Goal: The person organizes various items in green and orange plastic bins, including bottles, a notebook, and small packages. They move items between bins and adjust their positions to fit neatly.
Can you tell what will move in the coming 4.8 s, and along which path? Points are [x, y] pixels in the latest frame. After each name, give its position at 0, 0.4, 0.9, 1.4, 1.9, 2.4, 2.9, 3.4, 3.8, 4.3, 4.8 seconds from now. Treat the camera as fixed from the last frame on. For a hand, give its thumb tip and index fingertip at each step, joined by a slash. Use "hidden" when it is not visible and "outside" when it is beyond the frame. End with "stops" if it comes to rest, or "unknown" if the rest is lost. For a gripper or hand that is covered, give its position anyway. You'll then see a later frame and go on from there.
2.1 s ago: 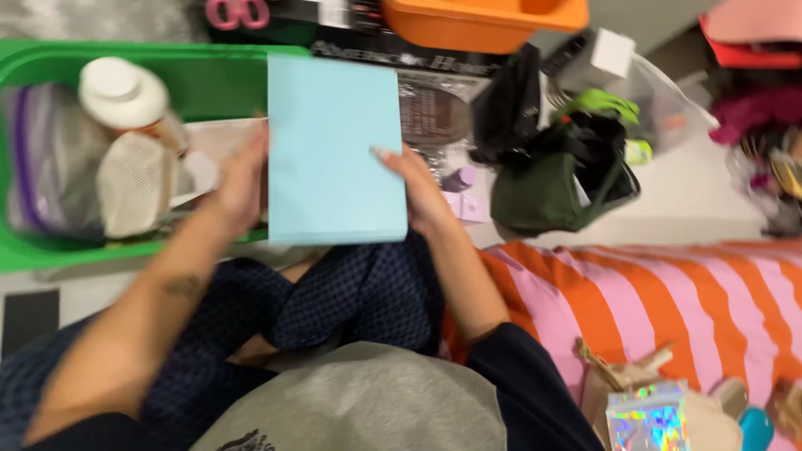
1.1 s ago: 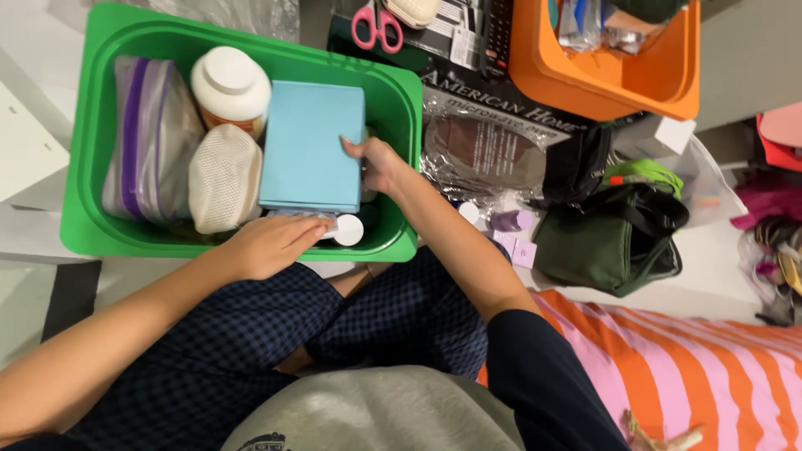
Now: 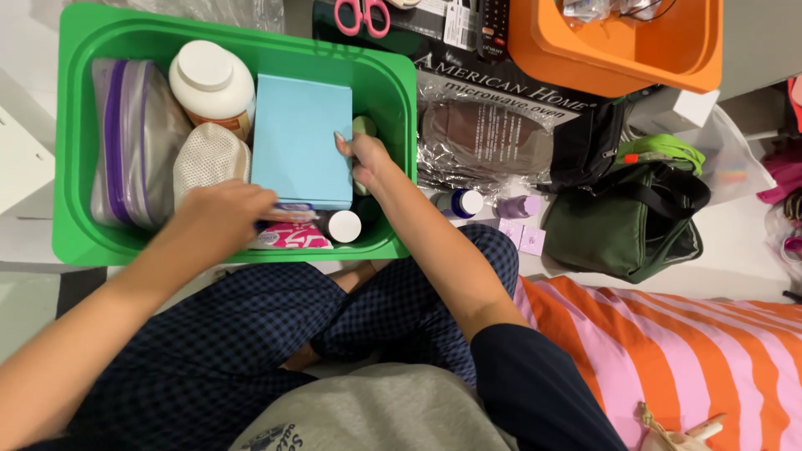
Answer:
light blue box: [302, 142] [299, 143] [301, 159] [340, 162] [311, 131] [308, 157] stops
yellow DHC vitamin C packet: [288, 213] [213, 152] [260, 137] [298, 155] [297, 183] [293, 191] [310, 162] stops
pink and white packet with yellow stripe: [291, 236] [291, 236] [291, 236] [291, 236] [291, 236] [291, 236] [302, 239] [245, 224] [220, 238] [298, 225] [236, 189]
small frosted bottle with white cap: [342, 225] [342, 225] [342, 225] [353, 213] [363, 200] [374, 187] [341, 177] [327, 149] [287, 106] stops
left hand: [253, 221]/[264, 210] [155, 151]/[177, 139] [218, 134]/[230, 124] [314, 91]/[292, 107] [338, 169]/[339, 128] [336, 171]/[335, 128] [277, 295]/[279, 235] [176, 258]/[193, 228] [125, 241]/[116, 242] [288, 211]/[308, 187] [256, 201]/[242, 173]
right hand: [333, 137]/[332, 129] [332, 140]/[329, 132] [333, 182]/[366, 131] [330, 247]/[330, 200] [327, 258]/[329, 228] [372, 198]/[370, 168] [344, 195]/[331, 173] [333, 170]/[314, 145] [331, 183]/[294, 136] [345, 247]/[343, 184] [331, 222]/[313, 172]

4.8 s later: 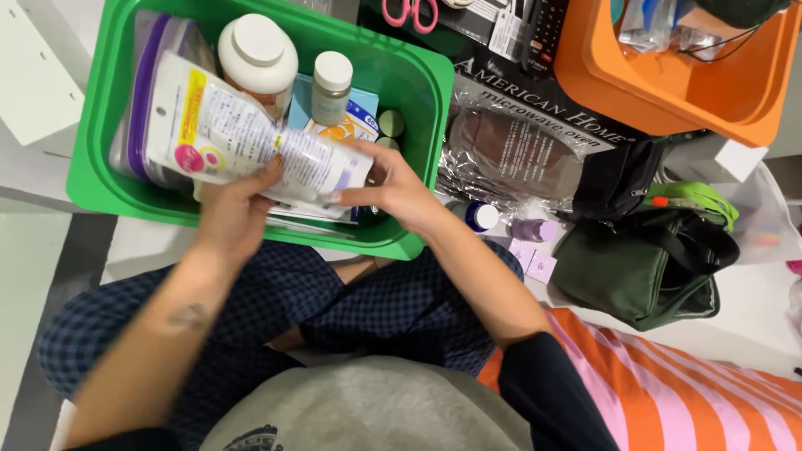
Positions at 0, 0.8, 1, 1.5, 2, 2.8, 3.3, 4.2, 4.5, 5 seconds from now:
yellow DHC vitamin C packet: [342, 132] [342, 132] [342, 132] [329, 130] [343, 142] [332, 200] [328, 207] [380, 215] [391, 214] [368, 202]
pink and white packet with yellow stripe: [251, 140] [270, 214] [273, 214] [263, 205] [263, 205] [278, 213] [274, 229] [285, 227] [298, 218] [310, 212]
left hand: [270, 161]/[262, 130] [253, 226]/[280, 199] [270, 245]/[301, 216] [313, 190]/[298, 181] [345, 165]/[297, 112] [283, 248]/[294, 220] [313, 210]/[302, 220] [277, 247]/[298, 226] [296, 229]/[310, 218] [334, 235]/[326, 212]
right hand: [339, 196]/[332, 143] [315, 231]/[298, 209] [293, 213]/[282, 195] [338, 131]/[388, 105] [332, 150]/[371, 141] [342, 227]/[329, 207] [368, 247]/[309, 227] [327, 251]/[317, 244] [407, 257]/[405, 238] [519, 225]/[533, 207]

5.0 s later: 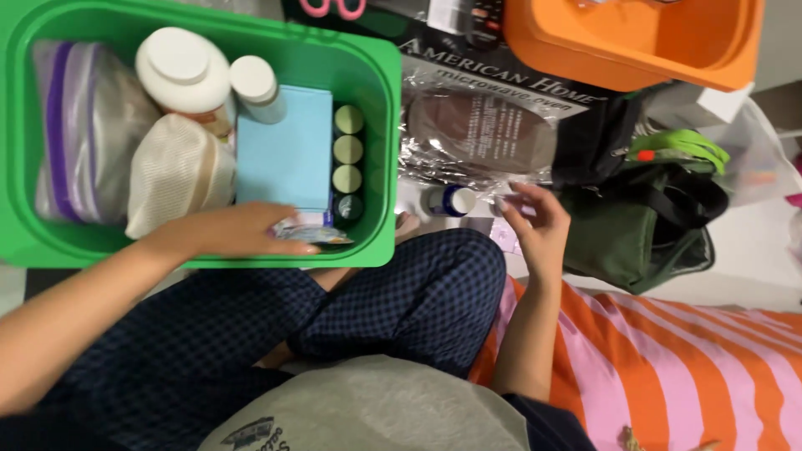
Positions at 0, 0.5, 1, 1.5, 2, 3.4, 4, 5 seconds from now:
yellow DHC vitamin C packet: [307, 233] [302, 223] [311, 230] [315, 232] [278, 222] [282, 232] [276, 232] [281, 226]
pink and white packet with yellow stripe: [281, 231] [260, 232] [240, 234] [220, 236] [239, 233] [247, 249] [236, 245] [237, 243]
small frosted bottle with white cap: [257, 88] [257, 88] [257, 88] [257, 88] [257, 88] [251, 98] [319, 222] [292, 123]
left hand: [308, 251]/[300, 226] [284, 230]/[296, 230] [281, 251]/[292, 245] [298, 240]/[298, 232] [241, 277]/[250, 231] [252, 243]/[280, 234] [289, 208]/[312, 173] [263, 254]/[283, 210]
right hand: [501, 209]/[512, 188] [371, 193]/[363, 170] [361, 205]/[349, 198] [357, 174]/[350, 148] [332, 226]/[322, 222] [282, 132]/[232, 60] [345, 243]/[308, 220] [309, 152]/[284, 105]

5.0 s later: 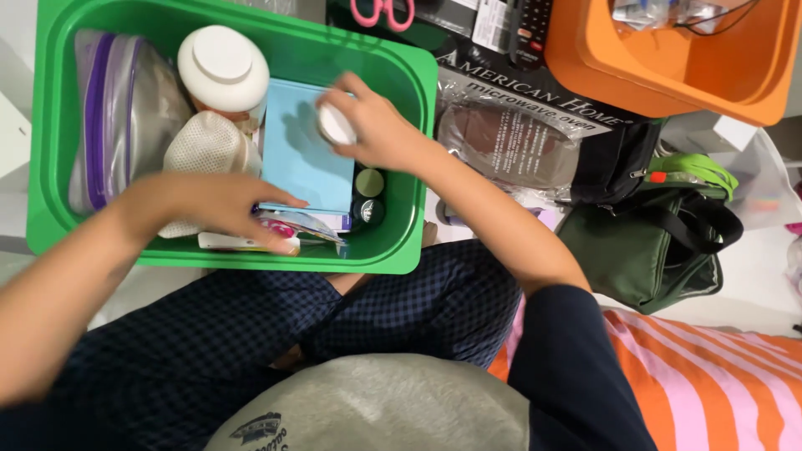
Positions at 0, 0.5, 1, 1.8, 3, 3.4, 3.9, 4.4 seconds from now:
yellow DHC vitamin C packet: [301, 222] [290, 214] [338, 185] [283, 221] [336, 153] [345, 151] stops
pink and white packet with yellow stripe: [257, 236] [264, 230] [308, 233] [323, 240] [340, 224] stops
small frosted bottle with white cap: [335, 124] [293, 74] [293, 74] [293, 74] [293, 74] [300, 60] [298, 111] [249, 199]
cream mesh pouch: [211, 153] [211, 153] [211, 153] [211, 153] [225, 149] [215, 133] [245, 150] [244, 129]
left hand: [284, 250]/[303, 206] [276, 246]/[264, 204] [308, 243]/[291, 253] [257, 234]/[295, 218] [242, 195]/[216, 101] [229, 178]/[192, 89] [228, 190]/[257, 128] [246, 138]/[285, 112]
right hand: [337, 150]/[318, 101] [297, 233]/[301, 174] [403, 189]/[364, 177] [334, 271]/[308, 218] [339, 141]/[338, 110] [302, 105]/[293, 17] [339, 128]/[324, 77] [285, 204]/[245, 191]

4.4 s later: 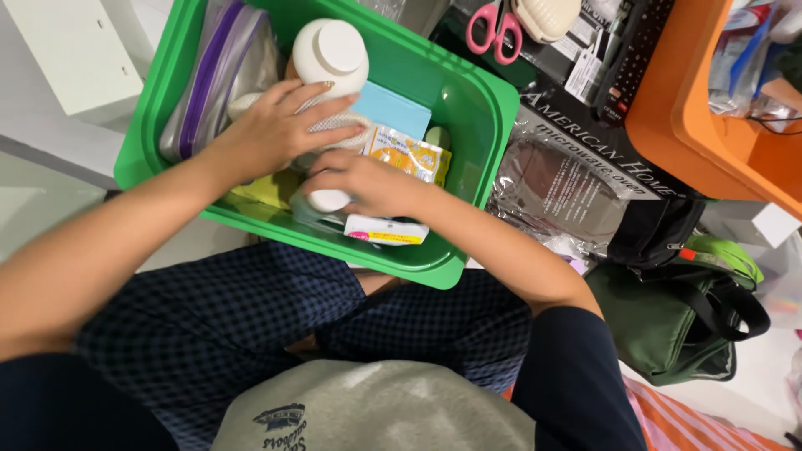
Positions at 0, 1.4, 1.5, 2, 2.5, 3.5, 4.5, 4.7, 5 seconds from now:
small frosted bottle with white cap: [323, 202] [321, 217] [306, 214] [283, 213] [256, 186] [241, 171] [325, 219] stops
dark blue bottle with white cap: [501, 251] [501, 251] [501, 251] [501, 251] [549, 237] [290, 200] [291, 203] [289, 195] [285, 207]
cream mesh pouch: [313, 133] [290, 136] stops
left hand: [313, 141]/[359, 126] [293, 229]/[269, 181] [304, 233]/[290, 187] [281, 234]/[282, 202] [251, 208]/[251, 167] [246, 203]/[245, 142] [300, 213]/[305, 186] [312, 217]/[278, 182] [326, 186]/[323, 188]
right hand: [335, 210]/[304, 190] [326, 233]/[296, 199] [391, 222]/[374, 188] [510, 277]/[534, 248] [557, 262]/[587, 228] [308, 218]/[265, 185] [377, 255]/[357, 242] [354, 219]/[333, 193] [338, 239]/[314, 202]

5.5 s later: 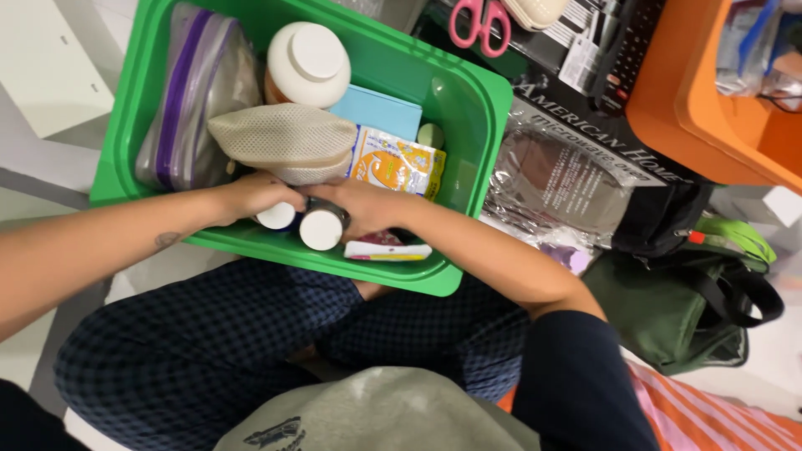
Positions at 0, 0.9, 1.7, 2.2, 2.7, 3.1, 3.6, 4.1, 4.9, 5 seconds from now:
small frosted bottle with white cap: [322, 227] [323, 222] [314, 227] [332, 231] [323, 216] [376, 180] [430, 135] [413, 148] [421, 114] [422, 114]
dark blue bottle with white cap: [277, 214] [284, 201] [281, 203] [296, 211] [289, 207] [289, 207] [297, 210] [308, 201] [390, 95] [393, 96]
cream mesh pouch: [286, 140] [297, 133] [298, 131] [285, 137] [266, 124] [264, 129] [270, 139] stops
left hand: [302, 204]/[306, 203] [301, 174]/[284, 93] [322, 152]/[301, 101] [295, 175]/[273, 95] [288, 150]/[248, 83] [296, 181]/[288, 114] [294, 229]/[299, 195] [307, 210]/[313, 176] [397, 108]/[394, 71] [396, 111]/[396, 70]
right hand: [336, 239]/[301, 196] [336, 222]/[279, 199] [331, 240]/[266, 222] [350, 242]/[302, 239] [338, 235]/[295, 221] [356, 187]/[361, 155] [417, 138]/[438, 93] [399, 162]/[410, 108] [413, 136]/[414, 85] [421, 136]/[417, 89]

